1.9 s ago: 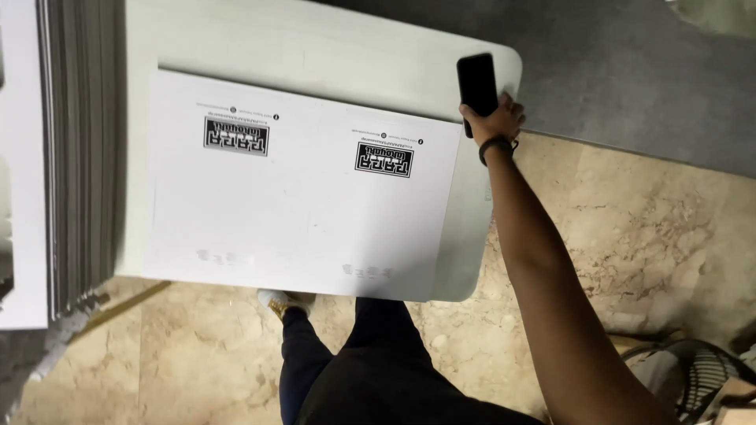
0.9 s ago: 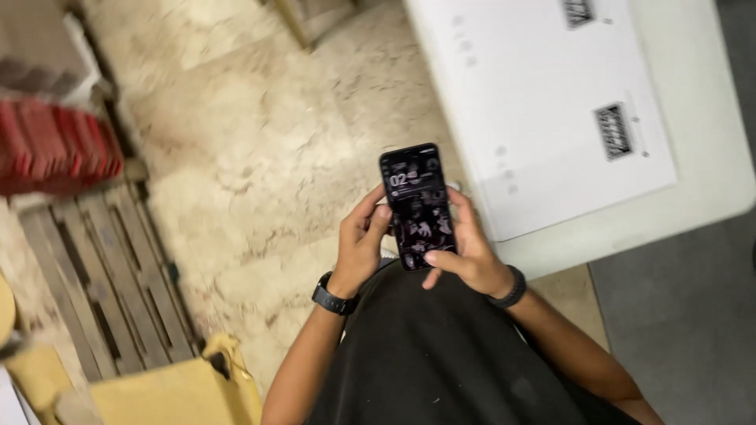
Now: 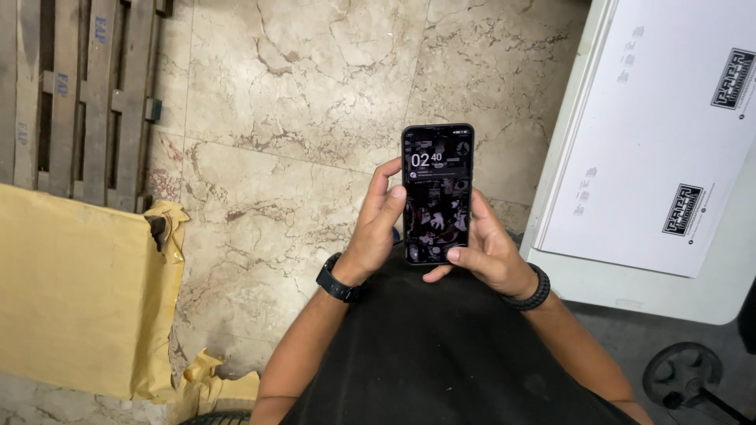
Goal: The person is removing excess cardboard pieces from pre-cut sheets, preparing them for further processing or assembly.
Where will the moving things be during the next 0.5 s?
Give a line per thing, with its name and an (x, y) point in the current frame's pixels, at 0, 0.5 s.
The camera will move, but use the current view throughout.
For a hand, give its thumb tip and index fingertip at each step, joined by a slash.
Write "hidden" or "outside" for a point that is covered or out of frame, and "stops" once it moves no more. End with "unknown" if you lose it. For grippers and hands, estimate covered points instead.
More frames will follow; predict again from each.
black smartphone: (438, 195) (539, 96)
left hand: (395, 185)/(406, 156) (555, 147)/(506, 61)
right hand: (447, 255)/(448, 180) outside

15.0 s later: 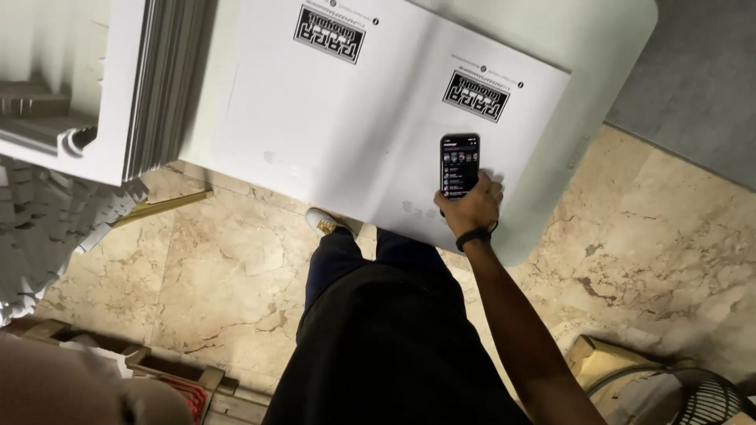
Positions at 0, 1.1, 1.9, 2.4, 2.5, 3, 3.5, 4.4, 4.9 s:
black smartphone: (459, 168) (585, 42) stops
white pre-cut cardboard sheets with two black logos: (380, 118) (380, 118) (376, 125) (364, 126) (361, 123) (370, 140) (369, 146) (361, 153) (359, 150)
right hand: (440, 194)/(480, 171) (560, 112)/(581, 111) (467, 249)/(477, 261) (465, 242)/(481, 240) (467, 237)/(484, 237) (472, 247)/(475, 240) (472, 240)/(490, 245) (376, 241)/(378, 177) (374, 238)/(377, 172)

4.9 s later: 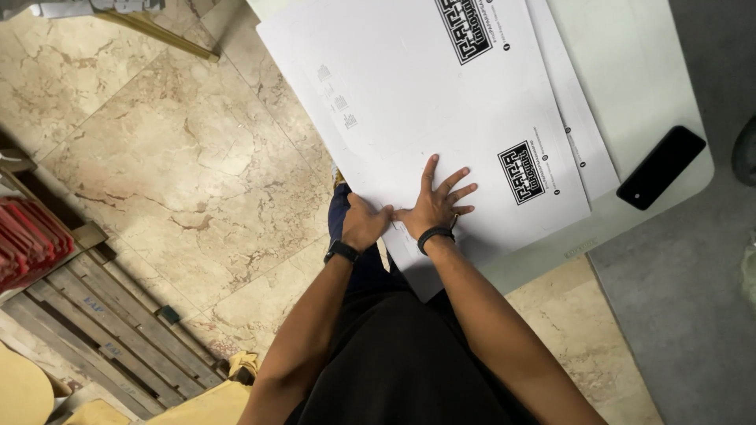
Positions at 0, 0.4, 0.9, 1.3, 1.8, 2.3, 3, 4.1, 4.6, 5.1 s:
white pre-cut cardboard sheets with two black logos: (431, 128) (432, 127) (430, 133) (434, 126) (432, 118) (446, 115) (439, 122) (442, 124) (445, 134) (447, 123)
left hand: (390, 203)/(363, 202) (391, 206)/(364, 203) (409, 202)/(379, 191) (401, 234)/(378, 241) (430, 267)/(495, 256) (446, 274)/(502, 254) (455, 253)/(503, 261) (560, 249)/(594, 179) (554, 236)/(587, 163) (576, 218)/(577, 151)
right hand: (391, 213)/(436, 159) (393, 213)/(437, 159) (402, 205)/(439, 159) (459, 286)/(467, 290) (426, 287)/(421, 275) (440, 292)/(423, 279) (448, 275)/(422, 279) (532, 239)/(517, 244) (547, 239)/(539, 253) (577, 210)/(579, 217)

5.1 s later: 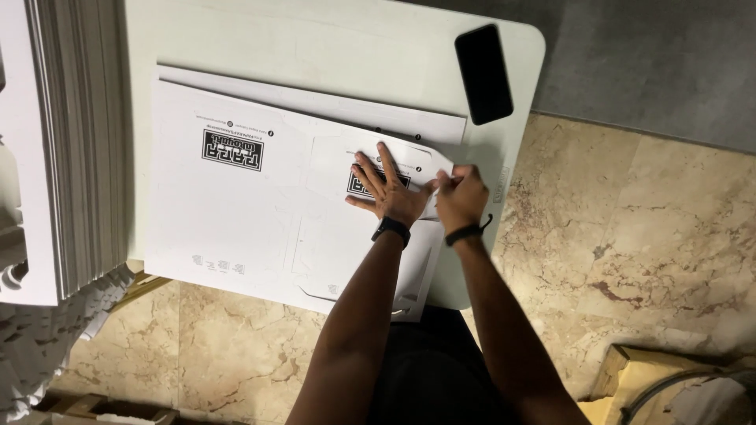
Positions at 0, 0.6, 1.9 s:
left hand: (437, 184)/(378, 144) (427, 185)/(381, 145) (428, 245)/(380, 179)
right hand: (442, 172)/(453, 173) (408, 202)/(407, 194) (433, 236)/(437, 235)

